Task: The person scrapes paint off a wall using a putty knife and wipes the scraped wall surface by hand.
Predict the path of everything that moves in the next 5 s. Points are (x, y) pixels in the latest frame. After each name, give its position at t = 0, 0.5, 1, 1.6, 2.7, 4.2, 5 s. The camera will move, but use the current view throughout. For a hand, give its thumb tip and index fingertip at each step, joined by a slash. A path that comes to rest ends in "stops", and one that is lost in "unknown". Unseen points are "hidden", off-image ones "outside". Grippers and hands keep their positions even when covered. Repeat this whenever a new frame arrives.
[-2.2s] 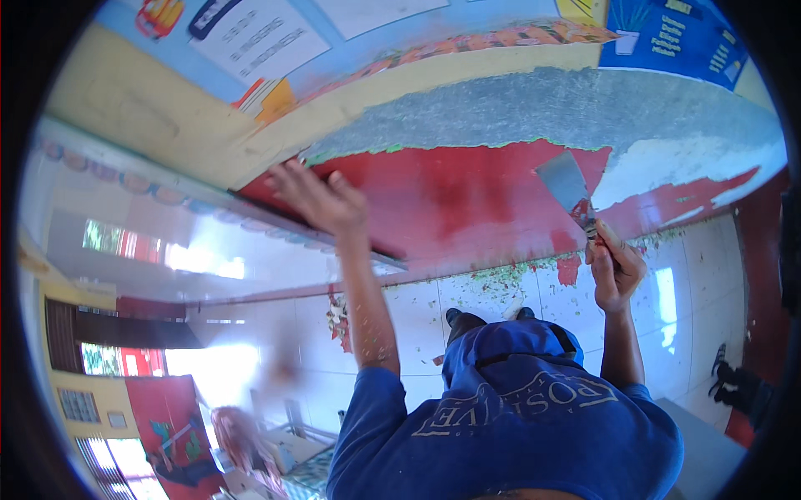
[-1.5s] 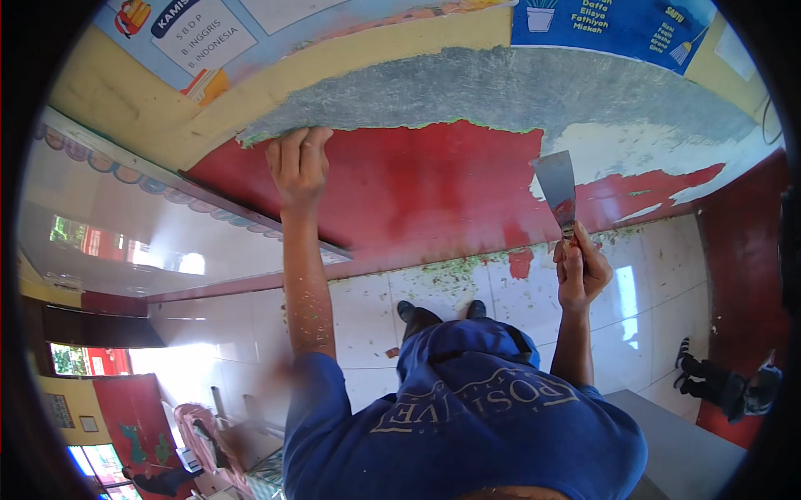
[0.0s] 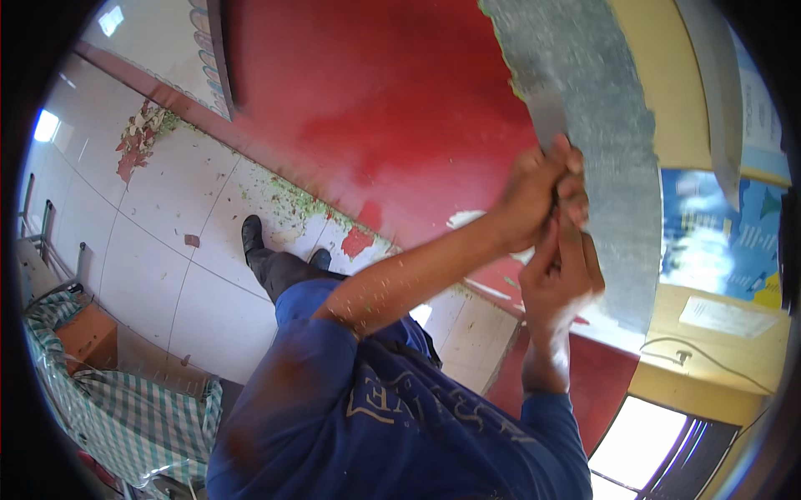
metal putty knife with red handle: (556, 150) (541, 125) (544, 118) (544, 126) (470, 75) (482, 99) (502, 88)
left hand: (558, 130)/(574, 169) (541, 110)/(558, 148) (527, 97)/(556, 141) (522, 86)/(555, 133) (439, 50)/(478, 89) (463, 71)/(486, 122) (477, 59)/(510, 118)
right hand: (555, 227)/(558, 203) (551, 220)/(547, 191) (560, 224)/(561, 190) (546, 228)/(549, 191) (489, 182)/(490, 154) (479, 207)/(496, 173) (504, 211)/(514, 181)

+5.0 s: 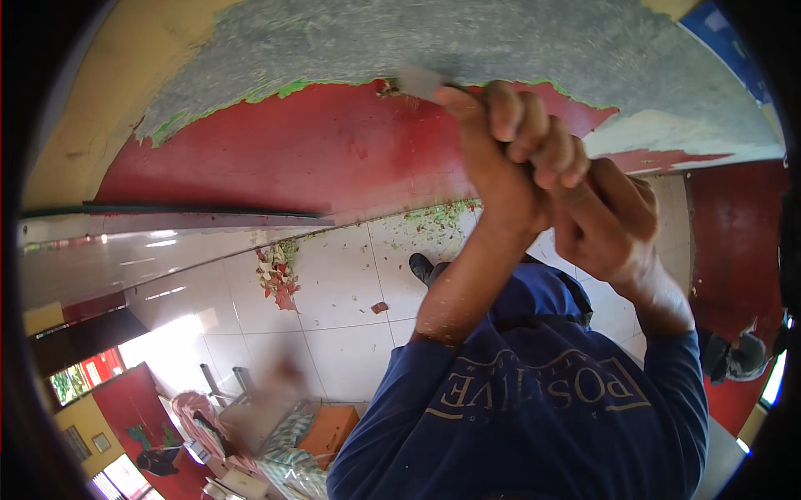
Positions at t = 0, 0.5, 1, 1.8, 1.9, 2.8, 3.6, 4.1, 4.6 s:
metal putty knife with red handle: (466, 97) (518, 101) (494, 101) (447, 104) (352, 114) (663, 127) (522, 107) (494, 111) (464, 96)
left hand: (420, 96)/(496, 135) (482, 96)/(548, 137) (423, 92)/(500, 132) (432, 104)/(494, 150) (420, 111)/(471, 157) (257, 89)/(150, 111) (490, 112)/(533, 102) (436, 85)/(508, 92) (399, 83)/(481, 101)
right hand: (571, 191)/(556, 169) (589, 196)/(582, 179) (565, 203)/(556, 180) (520, 208)/(515, 185) (478, 219)/(465, 199) (673, 174)/(666, 142) (573, 155)/(553, 109) (546, 166)/(530, 121) (531, 167)/(517, 135)

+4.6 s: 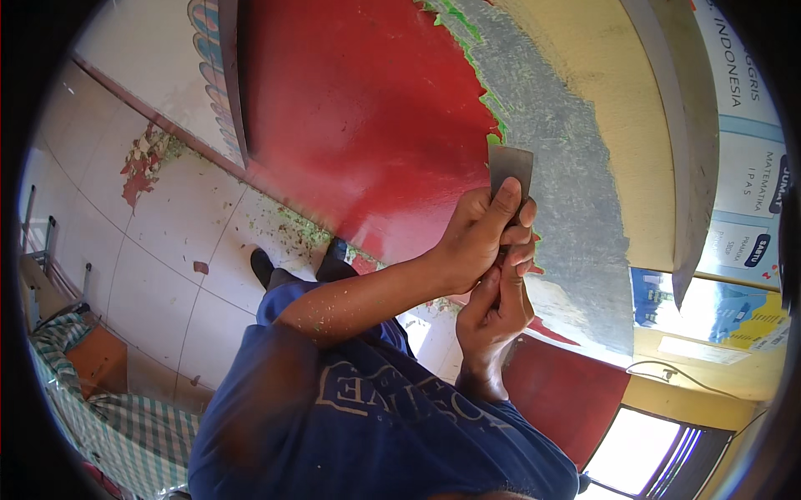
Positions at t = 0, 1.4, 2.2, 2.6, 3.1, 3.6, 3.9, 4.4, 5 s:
metal putty knife with red handle: (508, 210) (505, 239) (504, 227) (500, 204) (490, 170) (495, 184) (498, 187) (497, 176) (499, 195)
left hand: (509, 179)/(523, 226) (517, 211)/(523, 254) (508, 192)/(519, 241) (508, 171)/(517, 220) (486, 131)/(505, 190) (493, 150)/(511, 204) (496, 153)/(512, 208) (497, 149)/(513, 203) (503, 149)/(518, 200)
right hand: (493, 272)/(500, 249) (487, 300)/(491, 281) (483, 297)/(493, 270) (483, 281)/(491, 256) (477, 268)/(480, 240) (482, 274)/(488, 248) (479, 276)/(490, 245) (479, 274)/(494, 243) (477, 282)/(500, 249)

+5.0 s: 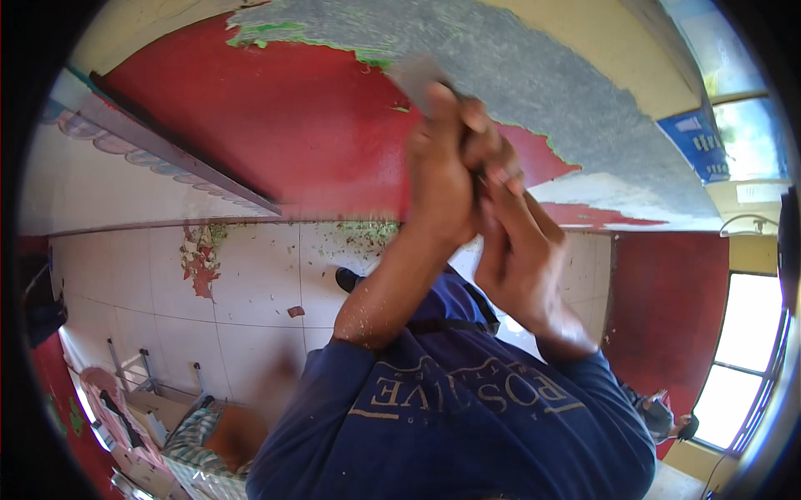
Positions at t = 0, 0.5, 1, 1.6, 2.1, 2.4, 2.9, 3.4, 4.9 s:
metal putty knife with red handle: (451, 115) (462, 114) (457, 114) (393, 79) (420, 82) (413, 85) (355, 66) (299, 47) (546, 227)
left hand: (419, 72)/(470, 109) (435, 85)/(485, 125) (432, 92)/(485, 132) (352, 63)/(424, 95) (395, 57)/(457, 99) (371, 60)/(438, 99) (306, 55)/(375, 76) (250, 46)/(313, 54) (294, 70)/(314, 62)
right hand: (490, 209)/(489, 165) (497, 207)/(496, 163) (491, 203)/(485, 165) (463, 192)/(451, 148) (477, 190)/(465, 156) (471, 193)/(456, 154) (433, 180)/(415, 128) (409, 163)/(378, 111) (549, 255)/(561, 230)

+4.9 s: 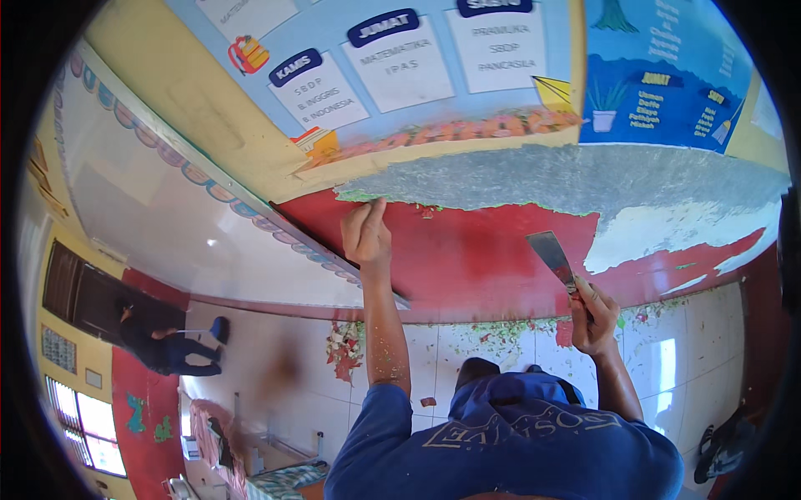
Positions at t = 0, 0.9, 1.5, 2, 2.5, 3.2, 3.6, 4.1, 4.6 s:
metal putty knife with red handle: (564, 275) (579, 308) (587, 303) (564, 289) (466, 210) (424, 205) (462, 219) (429, 208) (404, 213)
left hand: (378, 207)/(384, 202) (409, 228)/(395, 226) (447, 242)/(444, 245) (381, 201)/(375, 201) (435, 201)/(475, 196) (405, 202)/(431, 214) (440, 207)/(463, 225) (413, 202)/(437, 219) (391, 206)/(411, 223)
right hand: (578, 300)/(575, 273) (594, 330)/(591, 307) (601, 321)/(598, 303) (583, 307)/(572, 287) (506, 245)/(485, 216) (464, 249)/(456, 234) (488, 262)/(484, 245) (454, 251)/(444, 234) (433, 259)/(421, 241)

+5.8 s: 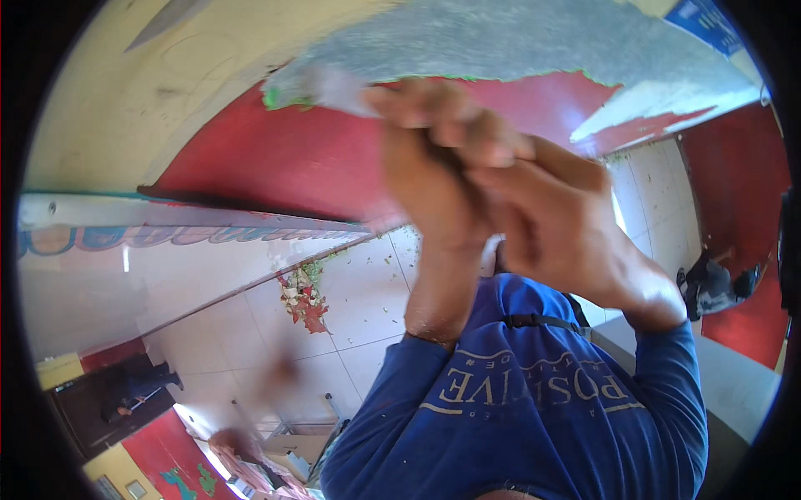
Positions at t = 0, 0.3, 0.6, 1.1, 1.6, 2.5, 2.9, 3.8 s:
metal putty knife with red handle: (388, 106) (400, 113) (373, 109) (372, 118) (366, 107) (324, 119) (276, 139) (407, 120)
left hand: (337, 109)/(390, 117) (355, 107)/(400, 119) (338, 109)/(388, 85) (320, 115)/(358, 126) (329, 101)/(372, 120) (321, 105)/(324, 131) (293, 121)/(307, 152) (361, 108)/(434, 124)
right hand: (490, 183)/(466, 164) (497, 184)/(475, 168) (498, 185)/(451, 123) (493, 197)/(470, 182) (495, 209)/(468, 181) (455, 197)/(425, 163) (459, 209)/(431, 198) (508, 208)/(488, 183)

